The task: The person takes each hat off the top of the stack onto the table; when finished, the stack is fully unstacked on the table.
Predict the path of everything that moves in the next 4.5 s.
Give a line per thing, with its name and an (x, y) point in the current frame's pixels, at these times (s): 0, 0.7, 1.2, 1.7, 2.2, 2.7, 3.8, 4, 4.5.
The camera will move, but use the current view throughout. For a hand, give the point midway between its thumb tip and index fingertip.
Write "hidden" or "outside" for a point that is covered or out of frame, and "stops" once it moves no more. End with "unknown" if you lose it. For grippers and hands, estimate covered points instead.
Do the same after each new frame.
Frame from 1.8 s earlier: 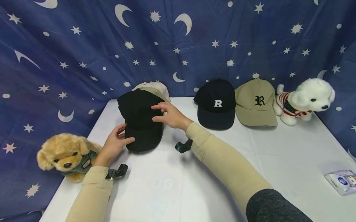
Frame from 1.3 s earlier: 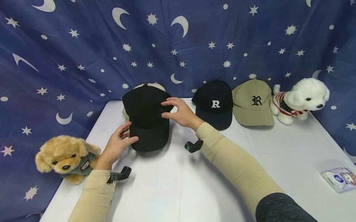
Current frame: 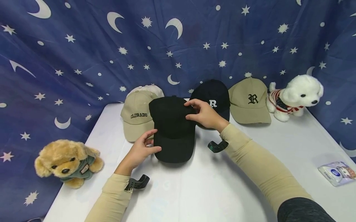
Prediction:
plain black cap: (173, 128) (200, 129) (225, 129) (245, 133) (256, 138) (263, 143) (271, 145) (272, 145) (275, 149)
left hand: (159, 139) (184, 140) (208, 140) (227, 144) (239, 148) (247, 153) (259, 159) (261, 160) (265, 164)
right hand: (185, 111) (213, 112) (238, 111) (257, 116) (270, 119) (279, 122) (286, 123) (287, 123) (291, 126)

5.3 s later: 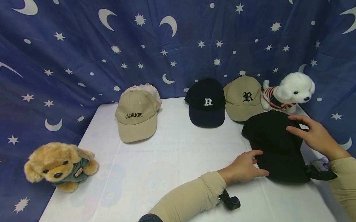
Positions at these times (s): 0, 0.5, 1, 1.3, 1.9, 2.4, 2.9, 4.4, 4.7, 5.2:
left hand: (265, 162) (267, 163) (261, 159) (248, 152) (219, 141) (190, 133) (158, 129) (121, 123) (122, 123) (123, 126)
right hand: (286, 121) (287, 120) (290, 119) (287, 117) (266, 116) (236, 114) (209, 116) (166, 109) stops

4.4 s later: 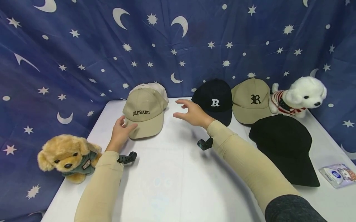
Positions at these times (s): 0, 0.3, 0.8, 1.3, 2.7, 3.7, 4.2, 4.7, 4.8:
tan COLORADO cap: (144, 113) (144, 113) (144, 113) (146, 114) (150, 118) (164, 121) (167, 123) stops
left hand: (129, 120) (129, 120) (130, 122) (132, 124) (137, 124) (148, 127) (152, 129) stops
right hand: (174, 108) (172, 108) (172, 109) (169, 110) (160, 107) (173, 104) (177, 105) stops

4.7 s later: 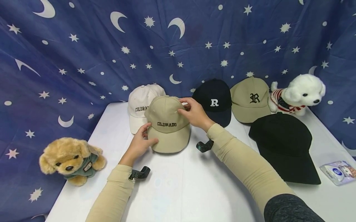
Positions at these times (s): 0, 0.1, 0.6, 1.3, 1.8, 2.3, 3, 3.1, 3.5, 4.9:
tan COLORADO cap: (168, 124) (169, 124) (172, 125) (182, 127) (192, 128) (202, 130) (219, 134) (221, 135) (226, 137) (227, 144)
left hand: (154, 131) (154, 131) (157, 132) (167, 134) (175, 138) (185, 139) (201, 145) (202, 145) (207, 147) (208, 150)
right hand: (178, 106) (178, 106) (183, 105) (193, 105) (204, 107) (216, 108) (233, 112) (235, 113) (239, 114) (240, 120)

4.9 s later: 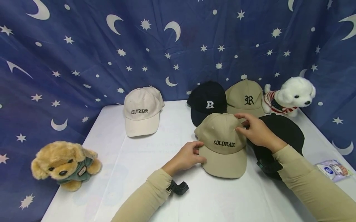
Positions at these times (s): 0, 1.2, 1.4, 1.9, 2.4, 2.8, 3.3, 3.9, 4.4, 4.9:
tan COLORADO cap: (223, 144) (228, 141) (228, 141) (230, 129) stops
left hand: (205, 151) (211, 150) (210, 150) (205, 147) (188, 139) (173, 135) (149, 127) (133, 120) (128, 122) (129, 124)
right hand: (235, 122) (239, 118) (239, 118) (239, 115) (228, 112) (213, 112) (191, 113) (169, 111) (162, 111) (157, 111)

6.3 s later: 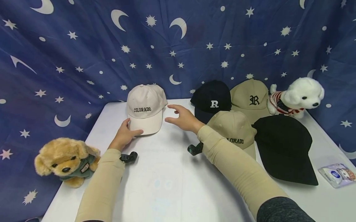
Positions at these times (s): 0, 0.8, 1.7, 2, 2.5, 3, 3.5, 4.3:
off-white COLORADO cap: (145, 109) (147, 110) (149, 113) (150, 114) (155, 119) (161, 121) (167, 127) (170, 136)
left hand: (135, 124) (137, 125) (136, 126) (136, 125) (140, 128) (143, 130) (148, 136) (149, 144)
right hand: (166, 112) (167, 111) (158, 105) (159, 105) (162, 104) (167, 104) (174, 108) (180, 112)

